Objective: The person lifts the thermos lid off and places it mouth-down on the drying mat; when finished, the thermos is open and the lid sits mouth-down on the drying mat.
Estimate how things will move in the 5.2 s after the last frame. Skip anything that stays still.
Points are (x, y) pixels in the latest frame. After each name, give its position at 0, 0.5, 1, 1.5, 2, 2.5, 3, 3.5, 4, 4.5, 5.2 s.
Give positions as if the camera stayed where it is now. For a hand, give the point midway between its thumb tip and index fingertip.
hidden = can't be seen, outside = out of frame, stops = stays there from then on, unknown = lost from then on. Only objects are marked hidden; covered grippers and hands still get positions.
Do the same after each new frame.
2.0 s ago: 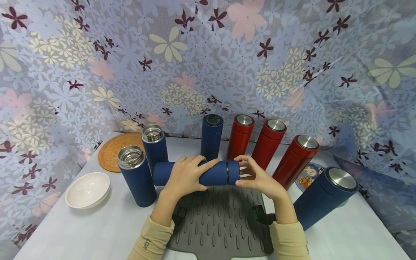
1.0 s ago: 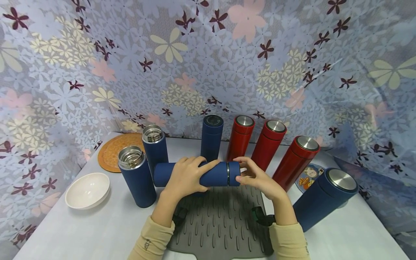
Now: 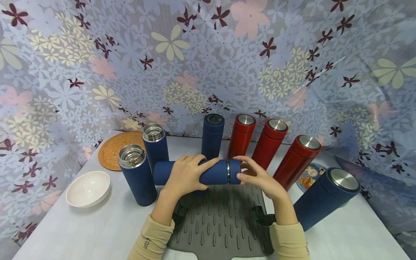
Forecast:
blue thermos body: (192, 173) (193, 173) (194, 174) (194, 174) (196, 171) (199, 158) (191, 153) (189, 153) (188, 145) stops
blue thermos lid: (235, 172) (237, 173) (238, 174) (239, 173) (247, 168) (243, 168) (242, 168) (241, 169) (241, 169) (239, 169) (229, 172)
left hand: (220, 173) (221, 173) (221, 174) (221, 173) (220, 170) (211, 152) (199, 144) (196, 145) (192, 138) (191, 134) (190, 139)
right hand: (240, 165) (243, 160) (241, 166) (242, 169) (251, 167) (248, 165) (246, 165) (245, 166) (245, 166) (243, 166) (232, 170)

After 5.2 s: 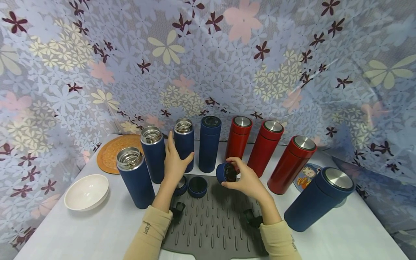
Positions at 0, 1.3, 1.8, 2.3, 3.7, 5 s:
blue thermos lid: (226, 173) (218, 189) stops
left hand: (188, 141) (200, 155) (202, 158) (202, 158) (214, 144) (215, 137)
right hand: (229, 171) (221, 187) (220, 187) (240, 172) (254, 181) (253, 181)

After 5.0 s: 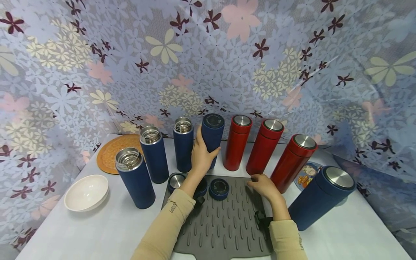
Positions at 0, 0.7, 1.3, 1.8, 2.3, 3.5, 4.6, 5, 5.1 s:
blue thermos body: (210, 146) (197, 157) (201, 160) (201, 169) (201, 171) (197, 174) stops
blue thermos lid: (213, 122) (200, 135) (218, 143) (238, 162) (242, 168) (237, 170) stops
left hand: (214, 136) (202, 146) (209, 154) (223, 168) (226, 171) (221, 173) stops
right hand: (254, 180) (254, 180) (252, 170) (253, 153) (244, 157) (242, 164) (242, 172) (244, 163) (243, 165)

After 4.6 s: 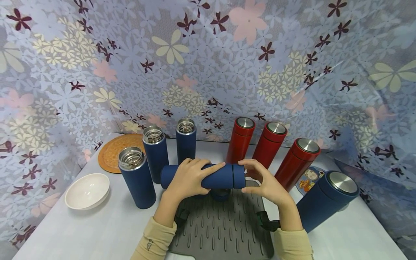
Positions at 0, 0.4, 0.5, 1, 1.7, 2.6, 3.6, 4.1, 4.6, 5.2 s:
blue thermos lid: (239, 176) (239, 175) (239, 175) (238, 176) (239, 176) (240, 177) (240, 177) (240, 177) (244, 175) (250, 172)
left hand: (223, 176) (222, 176) (222, 176) (222, 176) (222, 176) (223, 177) (222, 177) (223, 178) (223, 177) (219, 168)
right hand: (245, 174) (247, 165) (246, 167) (245, 172) (244, 169) (246, 168) (244, 166) (243, 169) (247, 172) (253, 171)

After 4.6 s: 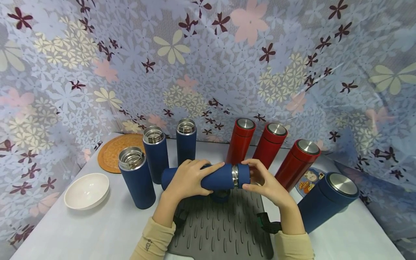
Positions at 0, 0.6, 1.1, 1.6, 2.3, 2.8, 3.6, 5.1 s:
blue thermos body: (199, 178) (202, 171) (204, 159) (214, 156) (215, 154) (215, 148) stops
blue thermos lid: (244, 176) (251, 173) (249, 175) (248, 175) (248, 176) (247, 177) (247, 178) (241, 191)
left hand: (223, 177) (219, 169) (217, 154) (221, 151) (221, 149) (219, 141) (218, 139) (205, 177)
right hand: (247, 173) (254, 171) (252, 173) (252, 173) (251, 174) (249, 174) (248, 174) (243, 189)

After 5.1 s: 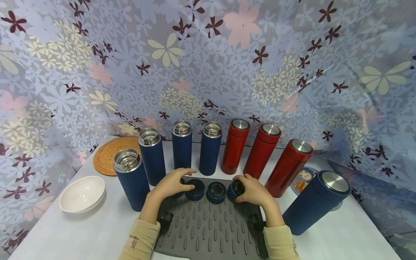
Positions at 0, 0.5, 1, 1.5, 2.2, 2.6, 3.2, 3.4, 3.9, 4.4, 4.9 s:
red thermos with steel-topped lid: (235, 147) (235, 147) (235, 147) (235, 147) (234, 147) (236, 144) (232, 157) (224, 164) (224, 177) (224, 181) (223, 180)
left hand: (201, 178) (199, 177) (198, 177) (199, 177) (199, 177) (198, 177) (199, 176) (198, 173) (198, 155) (201, 163) (198, 162)
right hand: (239, 189) (239, 192) (241, 167) (246, 143) (240, 140) (241, 137) (233, 149) (225, 158) (216, 172) (213, 176) (212, 175)

